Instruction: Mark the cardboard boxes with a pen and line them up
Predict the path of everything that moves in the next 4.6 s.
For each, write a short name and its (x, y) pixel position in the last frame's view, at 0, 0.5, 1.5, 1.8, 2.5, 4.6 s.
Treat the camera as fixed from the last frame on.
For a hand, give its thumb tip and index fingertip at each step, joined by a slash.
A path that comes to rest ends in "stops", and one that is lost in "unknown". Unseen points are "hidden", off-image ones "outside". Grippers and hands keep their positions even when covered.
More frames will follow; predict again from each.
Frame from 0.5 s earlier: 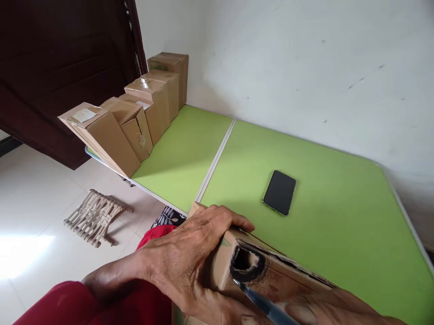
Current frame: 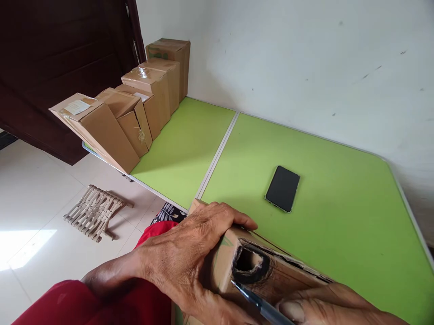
cardboard box with green print: (256, 284) (274, 278) (264, 265) (264, 264) (265, 266) (248, 279)
black and white pen: hidden (356, 204) (252, 180) (242, 189) (247, 190) (247, 190)
left hand: outside/(258, 234) outside/(249, 227) (228, 218)/(244, 216) (225, 215)/(242, 215) (229, 216)/(245, 216) (209, 225)/(228, 208)

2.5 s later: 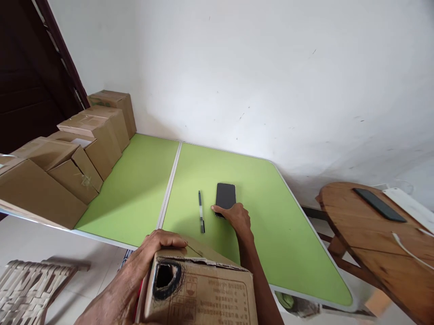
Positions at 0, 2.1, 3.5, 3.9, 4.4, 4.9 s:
cardboard box with green print: (201, 291) (190, 314) hidden hidden (298, 164) (297, 160)
black smartphone: (225, 199) (326, 265) (232, 196) stops
left hand: (168, 252)/(184, 244) (143, 272)/(173, 241) unknown
right hand: (214, 206)/(230, 207) (379, 250)/(291, 231) (236, 201)/(240, 199) unknown

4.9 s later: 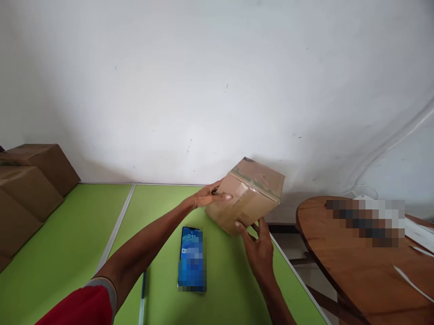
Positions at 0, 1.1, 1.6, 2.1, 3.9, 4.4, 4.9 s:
cardboard box with green print: (244, 196) (213, 182) stops
left hand: (233, 197)/(232, 181) (201, 201)/(187, 186) unknown

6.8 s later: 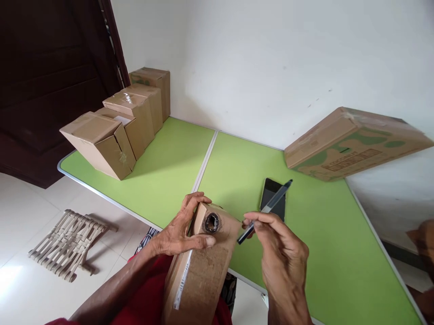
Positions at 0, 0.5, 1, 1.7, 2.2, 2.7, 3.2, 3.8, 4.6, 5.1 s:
black and white pen: (266, 210) (245, 207) (251, 214) (294, 248) (280, 269) (288, 266) (239, 194) (219, 198) stops
narrow cardboard box with white label: (201, 266) (201, 263) (199, 263) (204, 263) (202, 269) (202, 267) (201, 261) (201, 260) (371, 170) hidden
left hand: (216, 245)/(212, 204) (211, 221)/(211, 196) (198, 219)/(206, 201) (220, 249)/(216, 198) (219, 254)/(216, 197) (217, 252)/(215, 197) (209, 244)/(207, 196) (202, 263)/(196, 204) (254, 233)/(251, 198) (231, 225)/(229, 201)
right hand: (253, 218)/(245, 220) (216, 216)/(228, 208) (230, 225)/(236, 208) (317, 244)/(280, 230) (251, 246)/(242, 235) (254, 246)/(246, 242) (236, 189)/(228, 182) (238, 218)/(232, 203) (313, 175)/(387, 193) unknown

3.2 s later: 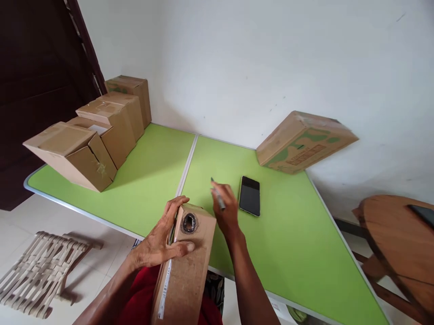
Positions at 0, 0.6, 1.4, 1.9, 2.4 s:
black and white pen: (218, 194) (201, 200) stops
narrow cardboard box with white label: (184, 266) (186, 265) (320, 163) hidden hidden
left hand: (191, 248)/(188, 200) (184, 268)/(178, 209) (230, 231)/(227, 198) (210, 225)/(209, 202) (50, 169)/(30, 163)
right hand: (215, 190)/(208, 184) (219, 218)/(213, 204) (279, 171)/(333, 181) unknown

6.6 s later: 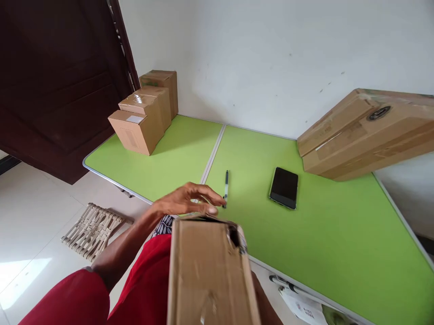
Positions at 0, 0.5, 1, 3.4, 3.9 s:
black and white pen: (226, 188) (226, 188) (226, 188) (260, 195) (250, 190)
taped cardboard box with torn corner: (210, 271) (195, 291) (183, 278) (190, 259) hidden
left hand: (219, 213)/(227, 215) (198, 282)/(230, 238) (200, 249)/(205, 246) (185, 281)/(205, 229) unknown

